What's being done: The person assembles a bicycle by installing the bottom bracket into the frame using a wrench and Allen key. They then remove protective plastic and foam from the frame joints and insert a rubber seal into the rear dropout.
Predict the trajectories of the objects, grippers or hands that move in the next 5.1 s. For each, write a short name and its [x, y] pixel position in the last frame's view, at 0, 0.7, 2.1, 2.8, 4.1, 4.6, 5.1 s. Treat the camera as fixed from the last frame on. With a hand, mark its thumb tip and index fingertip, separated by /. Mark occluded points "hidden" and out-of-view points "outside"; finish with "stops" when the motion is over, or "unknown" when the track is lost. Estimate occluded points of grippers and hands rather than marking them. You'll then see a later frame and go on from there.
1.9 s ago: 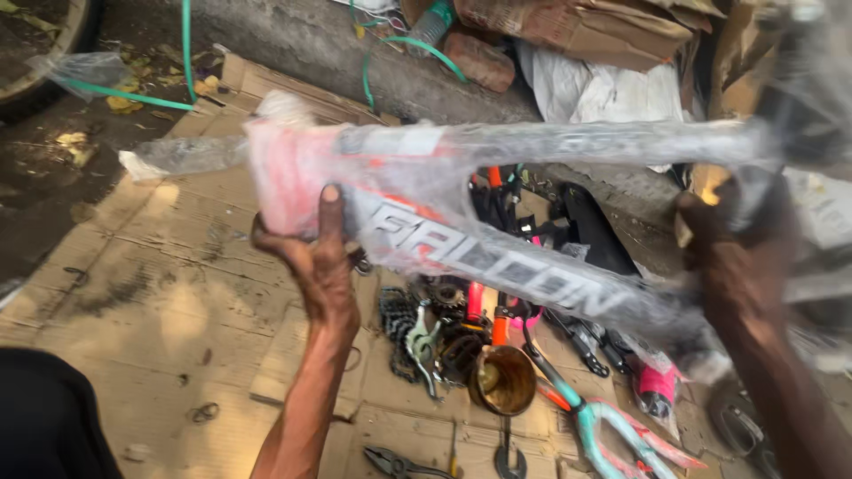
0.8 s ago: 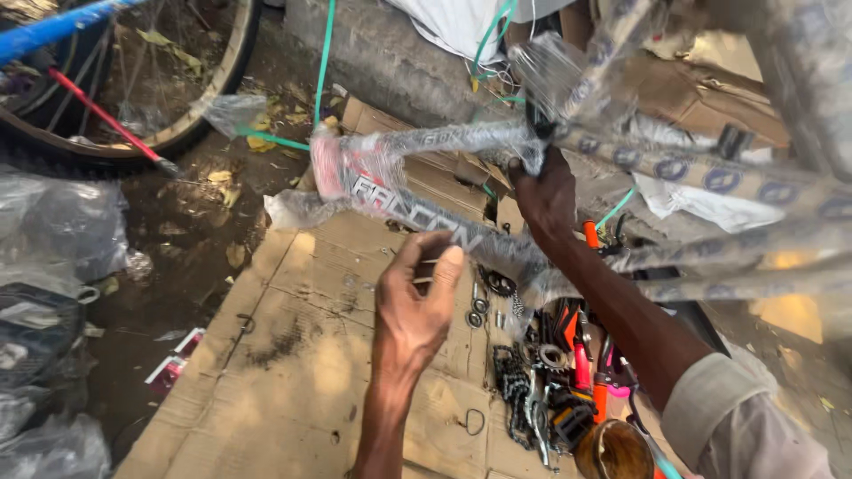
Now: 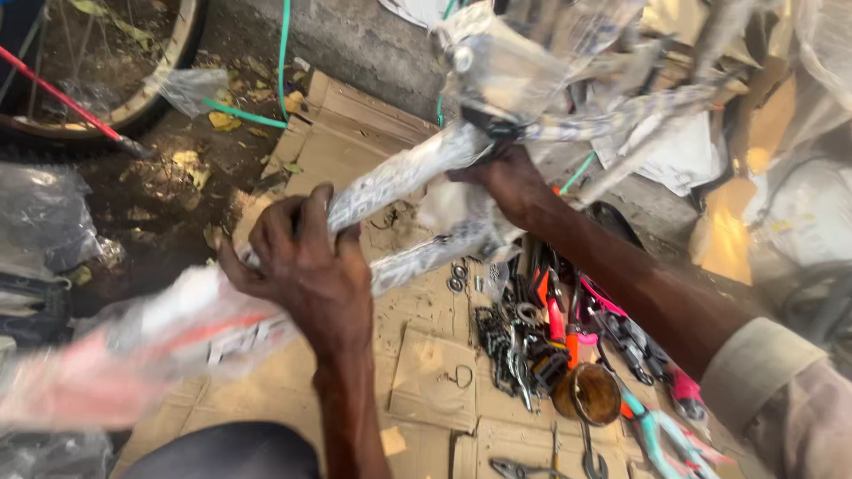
plastic-wrapped Falcon bicycle frame: [426, 200] [332, 233] [278, 210] [285, 174] [290, 168] [273, 179] [283, 172]
crumpled plastic and paper wrapping: [453, 206] [453, 206] [453, 206] [382, 280] [112, 184] stops
left hand: [355, 233]/[331, 196] [250, 309]/[234, 297] [251, 116]/[256, 109] [288, 167]/[284, 127] [278, 144]/[283, 116] [277, 165]/[276, 82] [282, 144]/[275, 141]
right hand: [454, 175]/[450, 156] [319, 211]/[297, 190] [363, 226]/[375, 205] [362, 294]/[365, 269] [294, 149]/[335, 143] [311, 221]/[312, 208] [290, 140]/[298, 148]

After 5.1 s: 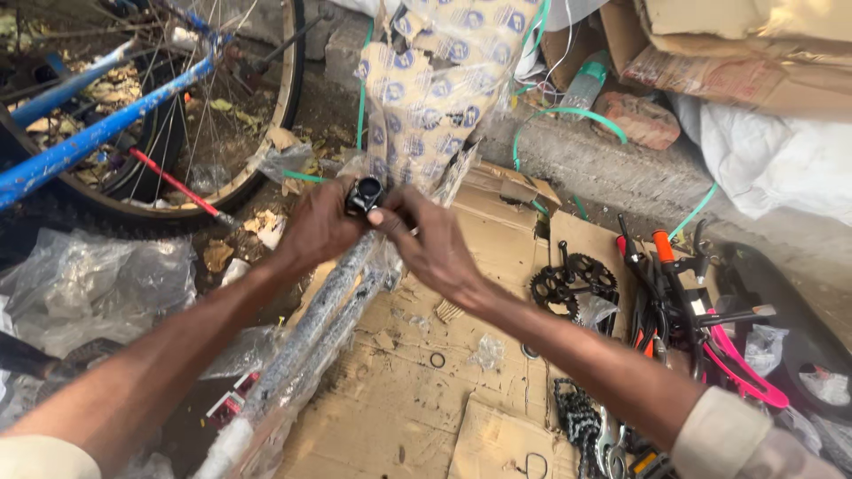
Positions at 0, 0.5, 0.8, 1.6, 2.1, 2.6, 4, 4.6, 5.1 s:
quick-release clamp bolt with lever: [362, 209] [378, 206] [374, 217] [385, 210] [383, 211] [378, 212] [363, 202] [403, 162] [404, 192]
small silver nut: hidden [392, 215] [391, 217] [406, 210] [403, 209] [405, 212] hidden hidden [418, 197]
left hand: [374, 213]/[369, 209] [381, 220]/[375, 195] [365, 201]/[359, 216] [383, 191]/[386, 194] [379, 190]/[382, 190] [384, 192]/[388, 196] [352, 176]/[362, 170] [388, 140]/[398, 157] [412, 169]/[398, 184]
right hand: [377, 214]/[385, 218] [392, 219]/[402, 220] [386, 224]/[399, 216] [398, 223]/[405, 197] [395, 225]/[402, 198] [414, 205]/[409, 207] [381, 226]/[386, 179] [390, 227]/[398, 175] [427, 202]/[422, 194]

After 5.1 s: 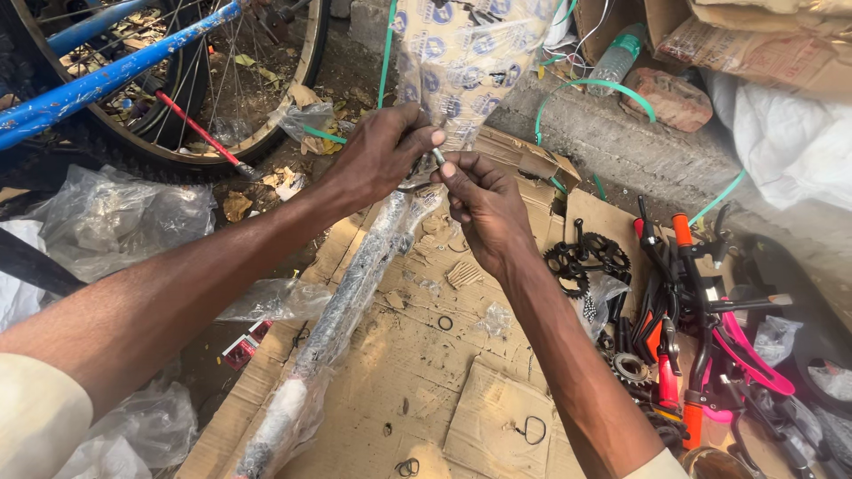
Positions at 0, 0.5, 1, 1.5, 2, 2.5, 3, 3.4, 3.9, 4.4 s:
quick-release clamp bolt with lever: [434, 152] [437, 157] [394, 125] [378, 142] [387, 154] [386, 152] [388, 152] [393, 155] [408, 166] [412, 172]
left hand: [439, 134]/[423, 149] [446, 145]/[444, 144] [371, 113]/[391, 116] [353, 132]/[375, 137] [363, 137]/[383, 153] [363, 132]/[384, 152] [371, 136]/[383, 153] [384, 145]/[394, 149] [391, 150]/[395, 178] [411, 155]/[406, 146]
right hand: [451, 169]/[447, 161] [457, 167]/[446, 158] [439, 174]/[432, 139] [426, 184]/[402, 147] [429, 183]/[407, 150] [427, 185]/[407, 146] [428, 185]/[408, 147] [423, 186]/[406, 144] [423, 187]/[410, 140] [428, 191]/[430, 151]

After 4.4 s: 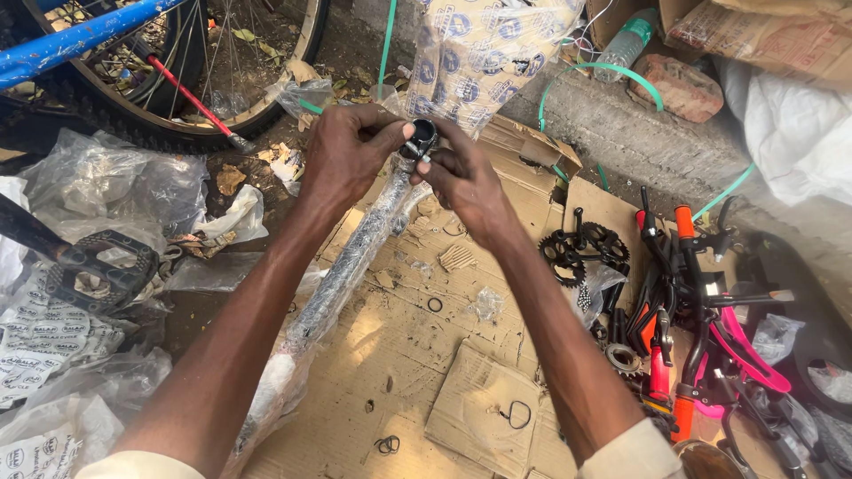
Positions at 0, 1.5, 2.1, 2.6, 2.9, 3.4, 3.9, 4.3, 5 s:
left hand: [409, 132]/[405, 122] [412, 134]/[390, 152] [415, 132]/[398, 138] [415, 128]/[408, 135] [419, 127]/[406, 135] [414, 129]/[401, 136] [411, 126]/[399, 133] [399, 124]/[394, 130] [390, 128]/[385, 124]
right hand: [426, 170]/[430, 130] [422, 164]/[427, 157] [448, 184]/[448, 181] [439, 171]/[451, 155] [431, 178]/[442, 161] [442, 155]/[424, 171] [397, 190]/[416, 182] [395, 182]/[409, 185] [412, 137]/[408, 153]

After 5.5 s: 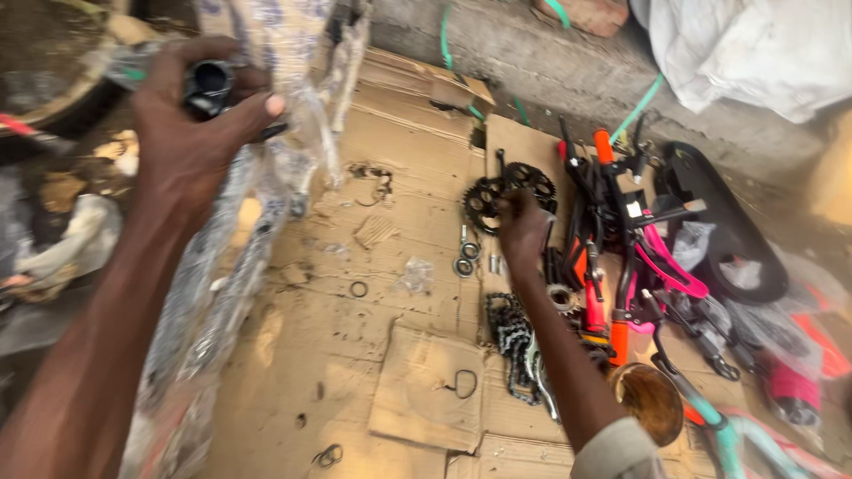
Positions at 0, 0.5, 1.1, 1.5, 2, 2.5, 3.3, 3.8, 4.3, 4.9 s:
plastic-wrapped Falcon bicycle frame: [253, 166] [243, 165] [252, 147] [274, 140] [287, 137] [290, 136] [288, 191] [258, 237] [236, 285] [179, 427]
black seat post tube: hidden hidden hidden [583, 203] [398, 81] [302, 35] hidden hidden hidden hidden
left hand: [281, 110]/[232, 45] [258, 132]/[244, 111] [267, 140]/[245, 121] [289, 112]/[251, 101] [326, 117]/[190, 45] [339, 106]/[253, 33] [285, 79]/[273, 80] [340, 313]/[336, 303] outside outside
right hand: [499, 196]/[505, 194] [534, 237]/[529, 222] [526, 222]/[533, 215] [568, 207]/[591, 200] [424, 115]/[424, 72] [300, 33]/[302, 4] unknown

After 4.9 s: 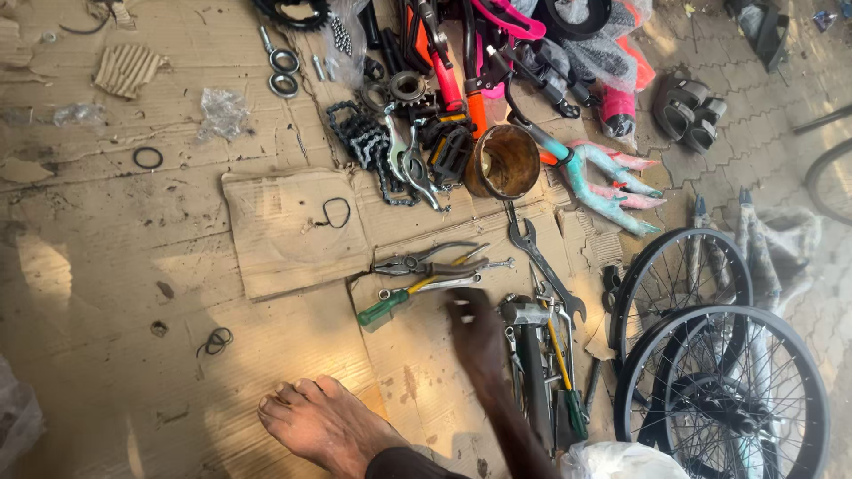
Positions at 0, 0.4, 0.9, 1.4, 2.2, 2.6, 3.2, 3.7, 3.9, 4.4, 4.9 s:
plastic-wrapped Falcon bicycle frame: [13, 406] outside outside outside outside outside outside outside outside outside outside
left hand: [345, 428]/[326, 421] [342, 398]/[320, 386] outside outside outside outside outside outside outside outside outside
right hand: [449, 306]/[455, 296] [545, 324]/[561, 337] unknown

